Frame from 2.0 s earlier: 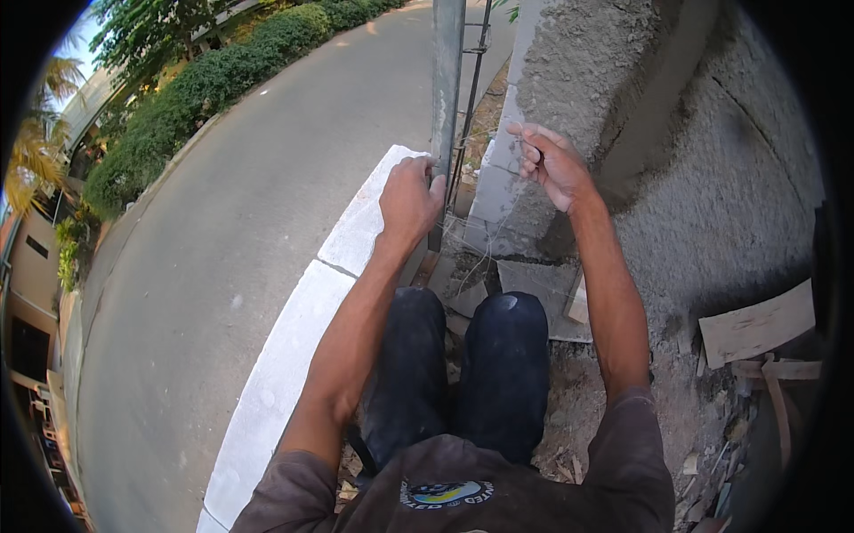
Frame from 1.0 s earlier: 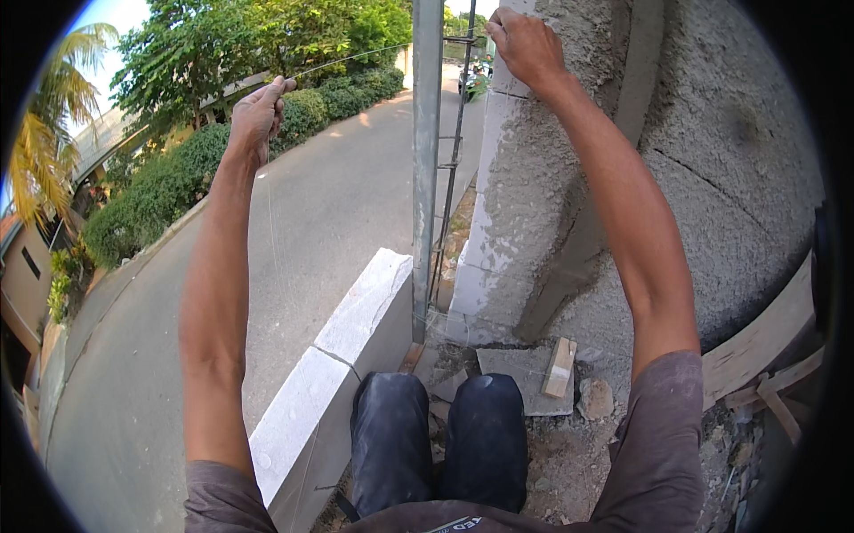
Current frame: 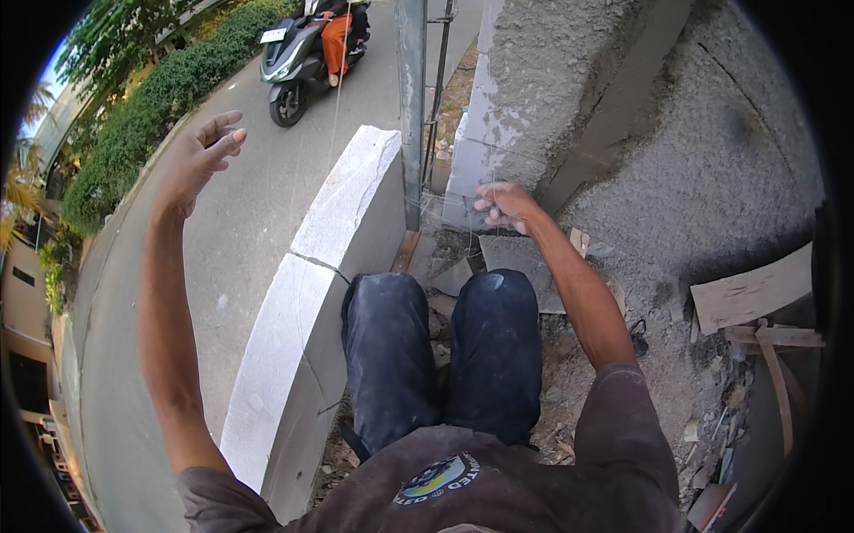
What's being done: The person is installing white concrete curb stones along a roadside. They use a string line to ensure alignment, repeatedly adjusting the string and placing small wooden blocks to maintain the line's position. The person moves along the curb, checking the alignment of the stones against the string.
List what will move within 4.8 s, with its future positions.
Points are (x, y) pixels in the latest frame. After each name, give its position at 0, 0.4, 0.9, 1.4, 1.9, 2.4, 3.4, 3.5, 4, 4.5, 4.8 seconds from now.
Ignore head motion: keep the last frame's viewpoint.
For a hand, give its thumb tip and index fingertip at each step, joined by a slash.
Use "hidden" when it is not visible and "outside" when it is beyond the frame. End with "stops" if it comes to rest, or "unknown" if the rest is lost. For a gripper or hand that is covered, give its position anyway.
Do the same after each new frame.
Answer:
thin white string line: (340, 87) (443, 201) (446, 202) (441, 213) (433, 177) (432, 157) (418, 145) (419, 144) (418, 146) (437, 178) (431, 184)
left hand: (245, 130)/(240, 119) (252, 183)/(255, 174) (278, 230)/(283, 218) (315, 248)/(313, 236) (339, 132)/(339, 132) (400, 132)/(401, 130) (399, 135)/(400, 131) (400, 136)/(401, 132) (396, 136)/(395, 134) (395, 136)/(385, 135) (396, 137)/(386, 137)
right hand: (484, 191)/(478, 192) (464, 207)/(463, 211) (461, 208)/(459, 217) (465, 222)/(464, 227) (452, 173)/(451, 182) (453, 166)/(445, 172) (432, 147)/(427, 153) (432, 147)/(427, 153) (429, 146)/(426, 152) (462, 173)/(464, 165) (448, 181)/(446, 174)

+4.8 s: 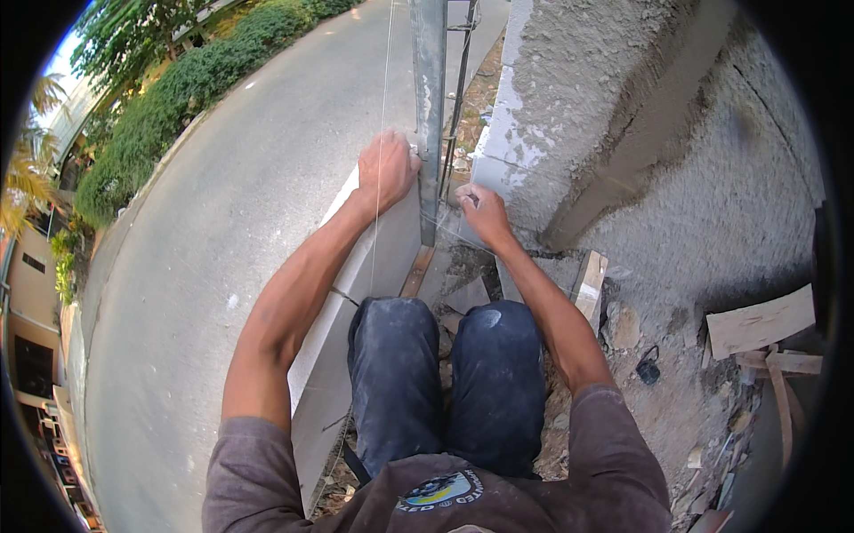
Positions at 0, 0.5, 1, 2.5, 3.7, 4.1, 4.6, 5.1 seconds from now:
thin white string line: (446, 201) (440, 220) (428, 218) (423, 205) (417, 180) (427, 189) (425, 190) (397, 135)
left hand: (411, 151)/(400, 150) (411, 150)/(402, 151) (412, 150)/(401, 151) (380, 147)/(374, 150) (415, 166)/(404, 180) (404, 179)/(403, 178) (397, 113)/(399, 133) outside/(333, 5)
right hand: (464, 198)/(462, 190) (454, 220)/(450, 216) (439, 217)/(438, 219) (442, 214)/(437, 218) (436, 188)/(433, 173) (444, 196)/(442, 197) (443, 186)/(442, 187) (439, 191)/(440, 196)

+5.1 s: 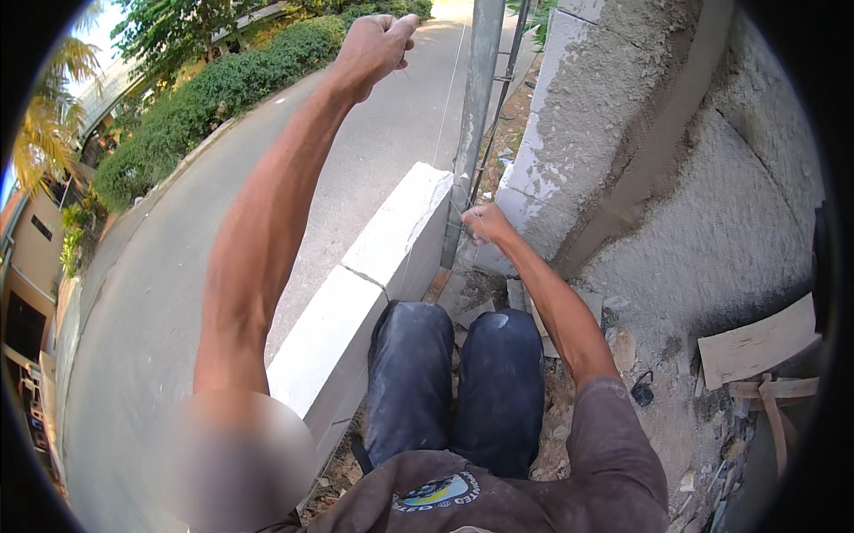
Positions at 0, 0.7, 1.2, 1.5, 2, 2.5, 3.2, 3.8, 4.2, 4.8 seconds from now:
thin white string line: (438, 160) (428, 201) (449, 194) (443, 227) (437, 234) (429, 203) (419, 202) (369, 155) (348, 140) (438, 141)
left hand: (417, 18)/(407, 44) (382, 210)/(362, 206) (425, 186)/(411, 169) (415, 205)/(401, 195) (417, 200)/(402, 197) (394, 202)/(378, 202) (381, 187)/(350, 200) (291, 86)/(284, 124) (195, 72)/(213, 91) (317, 154)/(312, 154)
right hand: (462, 216)/(462, 221) (480, 195)/(480, 194) (475, 202)/(480, 205) (453, 261)/(455, 264) (451, 273)/(457, 275) (462, 230)/(458, 236) (464, 210)/(463, 220) (465, 174)/(464, 187) (493, 131)/(486, 141) (543, 80)/(533, 84)

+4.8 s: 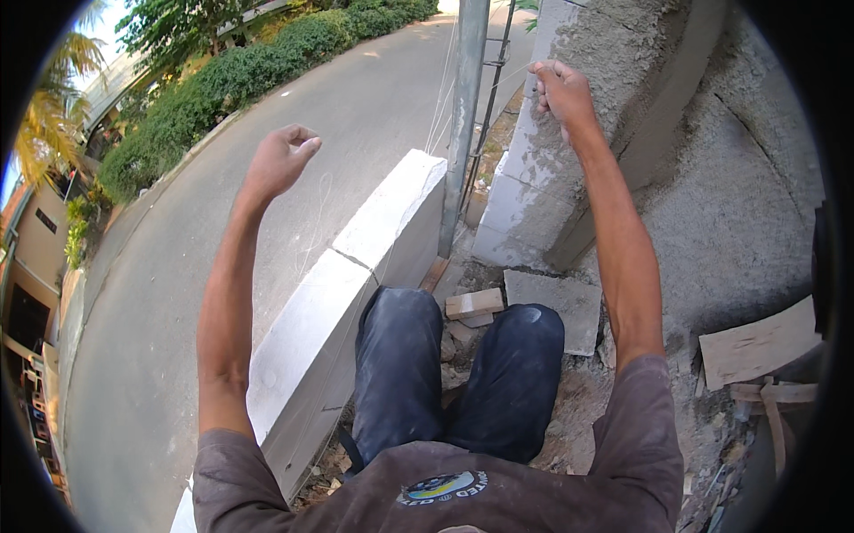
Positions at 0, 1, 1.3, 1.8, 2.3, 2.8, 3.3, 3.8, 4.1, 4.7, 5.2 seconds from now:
thin white string line: (434, 127) (492, 91) (492, 92) (448, 51) (430, 86) (437, 116) (429, 91) (428, 82) (440, 115) (443, 100) (454, 102)
metal nail: hidden (558, 135) (570, 156) (508, 184) (428, 152) (434, 144) (434, 134) (428, 125) (432, 134) (425, 90) (436, 90)
left hand: (314, 140)/(310, 140) (443, 81)/(441, 94) (440, 99)/(439, 112) (422, 81)/(425, 93) (422, 133)/(413, 139) (427, 129)/(408, 141) (429, 120)/(415, 134) (418, 111)/(410, 124) (421, 117)/(409, 130) (412, 81)/(406, 94) (425, 79)/(413, 89)
right hand: (540, 66)/(530, 71) (570, 117)/(563, 120) (582, 142)/(570, 140) (528, 189)/(514, 187) (441, 157)/(433, 159) (476, 127)/(469, 118) (468, 133)/(457, 130) (484, 131)/(472, 135) (491, 109)/(477, 108) (488, 122)/(483, 126) (489, 104)/(474, 111)

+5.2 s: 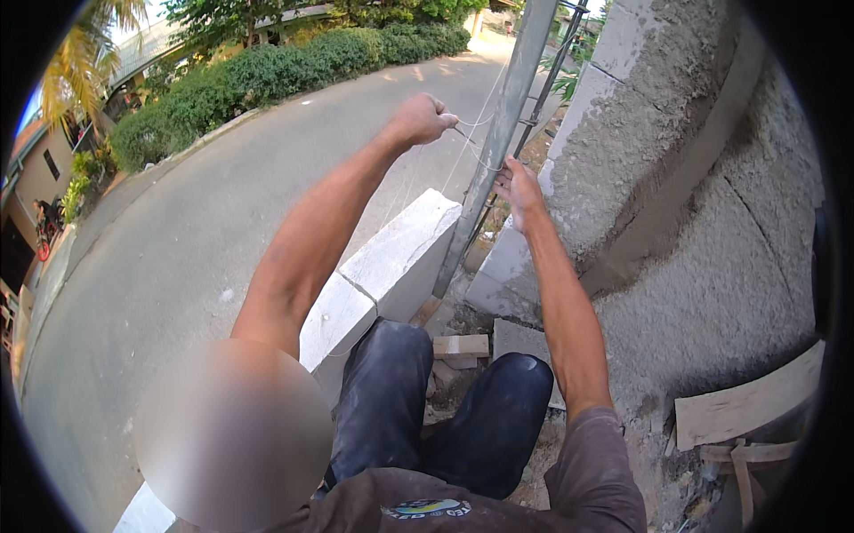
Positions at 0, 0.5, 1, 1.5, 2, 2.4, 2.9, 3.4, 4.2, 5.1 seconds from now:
thin white string line: (478, 149) (477, 125) (491, 160) (490, 154) (495, 148) (497, 144) (512, 146) (445, 164) (511, 159) (510, 151)
metal nail: (463, 135) (491, 149) (517, 164) (525, 165) (535, 166) (544, 170) (565, 171) hidden hidden hidden
left hand: (455, 121)/(441, 129) (488, 132)/(479, 141) (479, 140)/(462, 142) (483, 122)/(477, 134) (478, 116)/(473, 128) (464, 131)/(456, 137) (557, 163)/(554, 178) (551, 183)/(553, 192) (553, 190)/(548, 200) (567, 182)/(567, 188)
right hand: (510, 157)/(494, 160) (507, 147)/(496, 144) (518, 174)/(513, 172) (529, 159)/(521, 157) (535, 173)/(527, 169) (552, 172)/(543, 167) (576, 182)/(574, 175) (577, 219)/(579, 210) (455, 384)/(454, 382) (496, 410)/(494, 406)

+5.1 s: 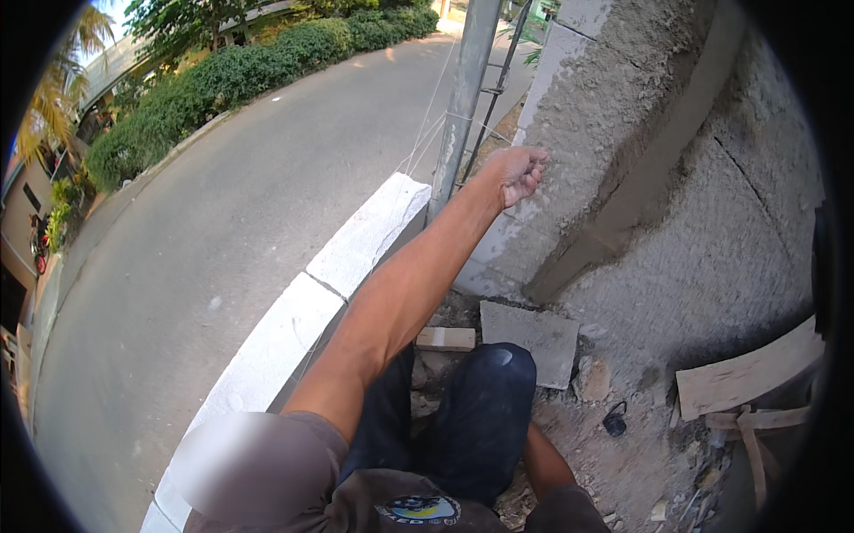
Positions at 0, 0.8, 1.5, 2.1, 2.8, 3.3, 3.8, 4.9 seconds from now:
broken beige tile piece: hidden hidden (573, 307) (588, 254) (563, 316) (569, 219) (550, 198) (551, 211)
left hand: (544, 152)/(544, 158) (538, 144)/(540, 154) (535, 151)/(536, 162) (542, 151)/(541, 160) (541, 150)/(539, 159) (543, 153)/(542, 162) (543, 150)/(539, 159) (513, 135)/(530, 144)
right hand: (492, 396)/(490, 391) (515, 388)/(518, 375) (599, 313)/(589, 304) (605, 264)/(606, 247) (576, 315)/(569, 304) (576, 226)/(558, 234) (570, 187)/(576, 184) (577, 195)/(581, 191)

